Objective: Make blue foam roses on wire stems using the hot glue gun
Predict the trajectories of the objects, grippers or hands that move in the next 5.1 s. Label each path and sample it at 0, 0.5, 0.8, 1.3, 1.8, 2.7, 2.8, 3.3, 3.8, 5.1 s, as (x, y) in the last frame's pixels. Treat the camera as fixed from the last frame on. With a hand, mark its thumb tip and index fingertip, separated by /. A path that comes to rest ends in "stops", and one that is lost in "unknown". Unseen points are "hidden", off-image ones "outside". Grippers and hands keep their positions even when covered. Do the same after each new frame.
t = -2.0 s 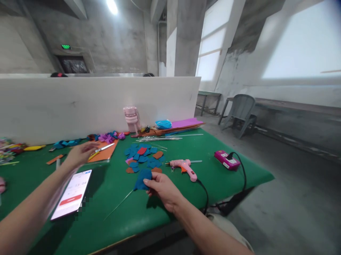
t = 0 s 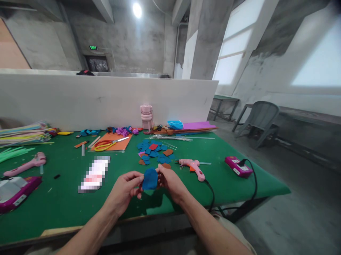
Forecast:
blue foam rose on wire stem: (148, 181) (148, 181) (148, 180) (148, 181) (151, 181) (150, 180) (150, 180) (150, 181) (146, 172) (150, 174)
blue foam petal: (151, 178) (151, 177) (151, 177) (151, 178) (153, 178) (152, 177) (153, 178) (152, 179) (154, 171) (154, 166)
left hand: (146, 176)/(146, 180) (146, 176)/(145, 181) (146, 176)/(146, 180) (147, 177)/(147, 180) (149, 178)/(151, 179) (149, 176)/(151, 177) (148, 176)/(151, 177) (148, 175)/(150, 178) (144, 167)/(144, 170) (145, 170)/(144, 172)
right hand: (158, 164)/(154, 176) (153, 174)/(156, 172) (154, 174)/(156, 168) (154, 174)/(155, 171) (157, 171)/(155, 172) (157, 170)/(156, 171) (157, 170)/(156, 171) (157, 171)/(155, 172) (164, 164)/(163, 164) (155, 163)/(158, 167)

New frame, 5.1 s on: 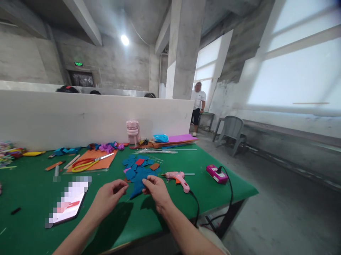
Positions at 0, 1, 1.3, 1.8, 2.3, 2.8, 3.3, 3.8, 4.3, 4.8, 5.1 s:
blue foam rose on wire stem: (136, 191) (137, 192) (134, 179) (130, 171) (133, 172) (139, 175) (142, 177) (143, 177) (141, 177) (142, 178) (142, 181)
blue foam petal: (140, 182) (149, 178) (151, 173) (144, 174) (142, 174) (145, 174) (146, 175) (147, 174) (145, 173) (146, 174) (145, 177)
left hand: (131, 187)/(130, 190) (127, 203)/(128, 204) (126, 191)/(127, 194) (131, 186)/(131, 187) (135, 186)/(135, 188) (141, 190)/(140, 191) (143, 191)/(142, 192) (143, 190)/(142, 191) (142, 189)/(141, 190) (139, 190)/(140, 189) (138, 189)/(139, 190)
right hand: (141, 179)/(145, 183) (149, 175)/(153, 177) (153, 172)/(155, 176) (146, 174)/(148, 178) (145, 175)/(146, 181) (146, 176)/(147, 182) (148, 174)/(147, 184) (148, 175)/(146, 183) (146, 177)/(144, 182) (147, 180)/(145, 181) (145, 183)/(142, 182)

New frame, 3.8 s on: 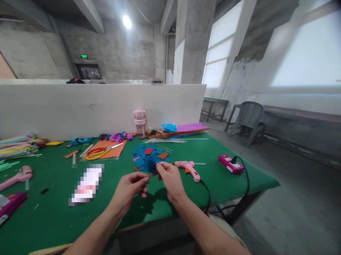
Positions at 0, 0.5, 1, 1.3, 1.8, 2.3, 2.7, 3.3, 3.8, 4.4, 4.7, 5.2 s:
blue foam rose on wire stem: (151, 166) (149, 166) (150, 166) (150, 169) (149, 168) (151, 169) (152, 166) (134, 152) (127, 150) (127, 153) (132, 157) (142, 160)
left hand: (151, 178)/(150, 179) (150, 177)/(150, 178) (148, 177)/(148, 177) (146, 177)/(148, 178) (146, 177)/(147, 178) (147, 178)/(147, 178) (148, 178)/(149, 178) (135, 167)/(135, 168) (131, 167)/(130, 171) (131, 170)/(130, 174) (135, 173)/(134, 175) (145, 176)/(143, 179)
right hand: (156, 163)/(154, 171) (154, 165)/(152, 170) (155, 169)/(153, 170) (153, 171)/(150, 171) (158, 169)/(149, 175) (158, 165)/(152, 177) (155, 169)/(152, 172) (159, 164)/(157, 168) (154, 167)/(153, 171) (154, 166)/(153, 171) (157, 163)/(156, 166) (157, 161)/(155, 164)

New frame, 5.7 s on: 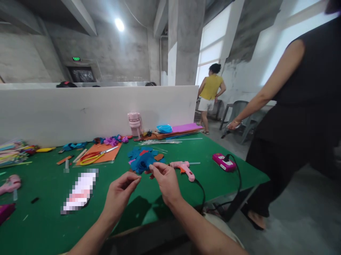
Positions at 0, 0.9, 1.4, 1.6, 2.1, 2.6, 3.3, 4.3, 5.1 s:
blue foam rose on wire stem: (141, 166) (144, 165) (146, 165) (146, 166) (146, 167) (148, 169) (148, 168) (148, 168) (132, 158)
blue foam petal: (147, 161) (149, 160) (150, 160) (151, 162) (151, 164) (152, 168) (153, 166) (153, 165) (146, 169)
left hand: (141, 180)/(141, 183) (141, 180)/(141, 182) (143, 182)/(143, 184) (142, 182)/(143, 184) (142, 182)/(143, 184) (138, 182)/(141, 183) (139, 182)/(141, 184) (139, 183)/(141, 185) (127, 174)/(128, 177)
right hand: (150, 165)/(147, 167) (149, 166)/(145, 167) (152, 163)/(146, 166) (152, 164)/(145, 167) (152, 165)/(146, 168) (151, 167)/(148, 168) (150, 168)/(146, 169) (149, 168)/(146, 170) (147, 169)/(147, 174)

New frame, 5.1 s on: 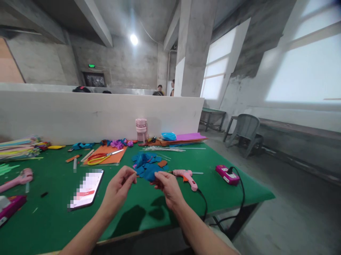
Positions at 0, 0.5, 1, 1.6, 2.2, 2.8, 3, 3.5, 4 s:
blue foam rose on wire stem: (142, 161) (135, 165) (150, 191) (145, 190) stops
blue foam petal: (151, 173) (146, 182) (147, 195) (143, 197) stops
pink hot glue gun: (186, 176) (186, 176) (186, 176) (186, 176) (176, 167) (164, 179) (161, 182) (159, 183) (158, 184)
left hand: (137, 175)/(137, 179) (132, 181)/(132, 181) (150, 186)/(148, 188) (144, 186)/(140, 191) (142, 190)/(139, 193) stops
right hand: (154, 172)/(153, 178) (149, 182)/(149, 189) (151, 191)/(149, 198) (189, 180)/(193, 183) (178, 177)/(179, 175) (164, 188)/(162, 182) (162, 191)/(161, 189) (161, 194)/(161, 195) (160, 195)/(159, 194)

